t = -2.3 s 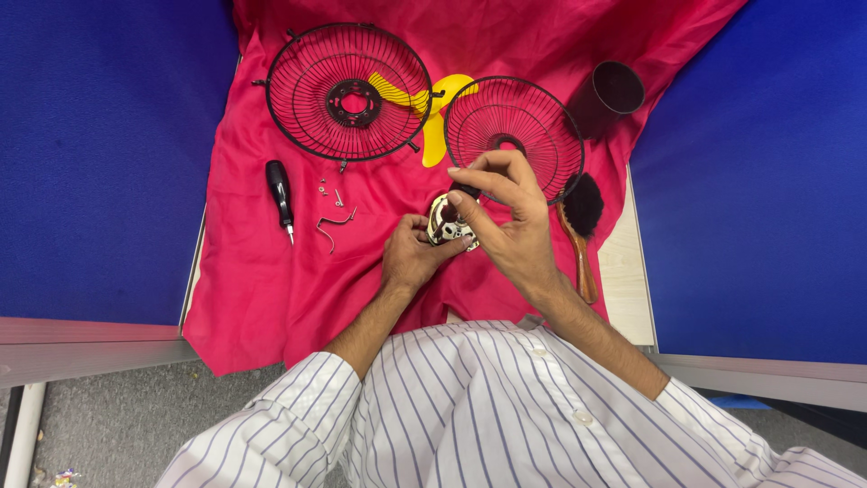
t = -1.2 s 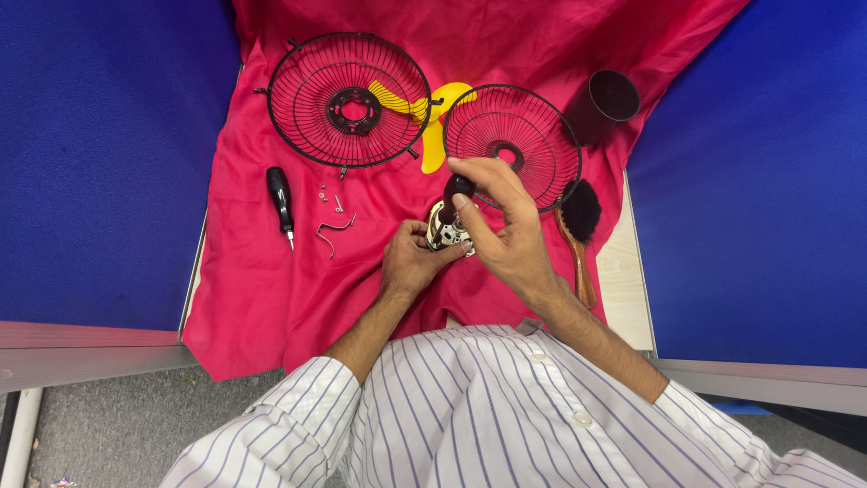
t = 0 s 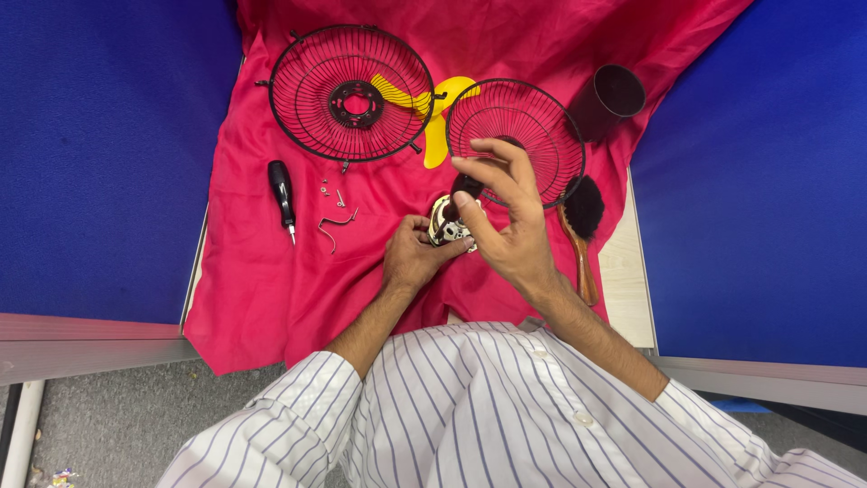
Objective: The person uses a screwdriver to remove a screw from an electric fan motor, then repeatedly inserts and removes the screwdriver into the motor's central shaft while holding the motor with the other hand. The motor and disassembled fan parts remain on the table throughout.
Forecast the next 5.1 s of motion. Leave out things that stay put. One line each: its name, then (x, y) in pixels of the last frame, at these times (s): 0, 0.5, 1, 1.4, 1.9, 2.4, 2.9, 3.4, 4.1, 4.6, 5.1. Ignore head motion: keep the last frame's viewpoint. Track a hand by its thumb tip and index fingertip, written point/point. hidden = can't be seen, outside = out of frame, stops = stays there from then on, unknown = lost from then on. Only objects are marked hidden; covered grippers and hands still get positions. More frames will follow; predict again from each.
left hand: (470, 245)/(432, 230) (469, 245)/(432, 229) (470, 246)/(432, 230) (470, 246)/(432, 230) (469, 246)/(432, 230) (470, 246)/(432, 230) (469, 246)/(432, 230) (470, 246)/(432, 229) (436, 235)/(429, 227) (430, 248)/(428, 229) (430, 247)/(429, 229)

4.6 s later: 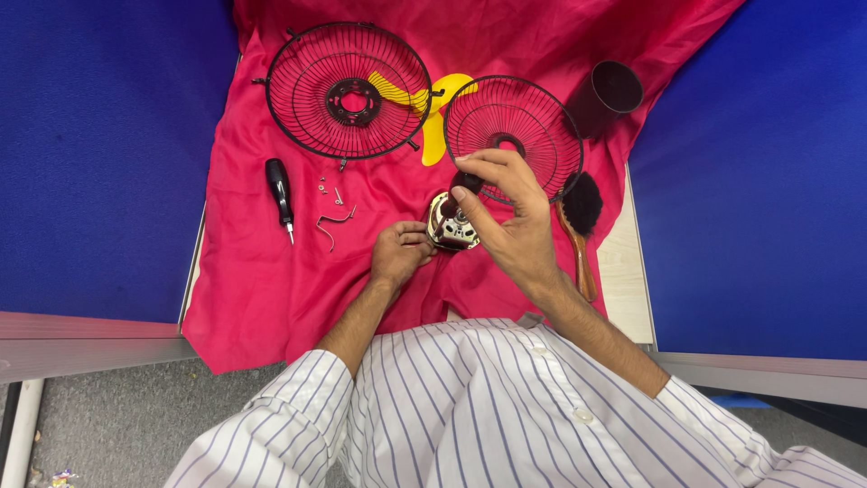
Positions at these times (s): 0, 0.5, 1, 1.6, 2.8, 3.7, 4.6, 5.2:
black-handled screwdriver: (462, 188) (464, 190) (467, 190) (470, 189) (480, 180) (503, 174) (553, 206) (540, 221)
left hand: (428, 247)/(426, 227) (428, 245)/(426, 228) (405, 231)/(405, 220) (383, 213)/(382, 204) (420, 229)/(421, 207) (370, 217)/(358, 202) (474, 248)/(449, 190) (459, 251)/(447, 195)
right hand: (457, 194)/(460, 165) (461, 196)/(464, 168) (465, 192)/(468, 166) (476, 186)/(481, 157) (496, 171)/(503, 144) (524, 168)/(539, 140) (576, 202)/(592, 179) (557, 223)/(573, 201)

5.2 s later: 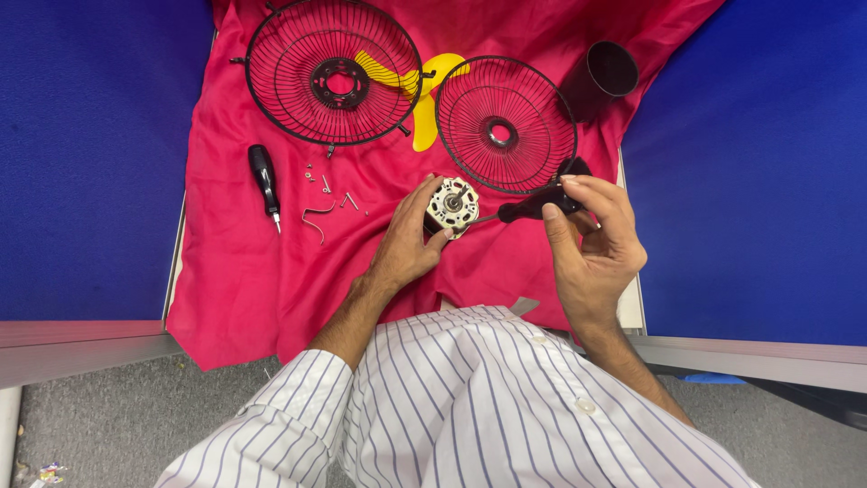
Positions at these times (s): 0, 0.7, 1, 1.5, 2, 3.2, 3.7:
black-handled screwdriver: (532, 206) (515, 214) (506, 216) (502, 217) (501, 216) (491, 213) (491, 210)
left hand: (449, 236)/(437, 177) (441, 235)/(412, 211) (435, 238)/(421, 234) (443, 243)/(437, 255) (443, 243)/(440, 254) (437, 243)/(443, 244) (439, 245)/(443, 245)
right hand: (550, 208)/(567, 185) (528, 219)/(542, 194) (517, 222)/(529, 198) (509, 223)/(522, 197) (509, 223)/(522, 198) (486, 227)/(500, 201) (483, 223)/(497, 195)

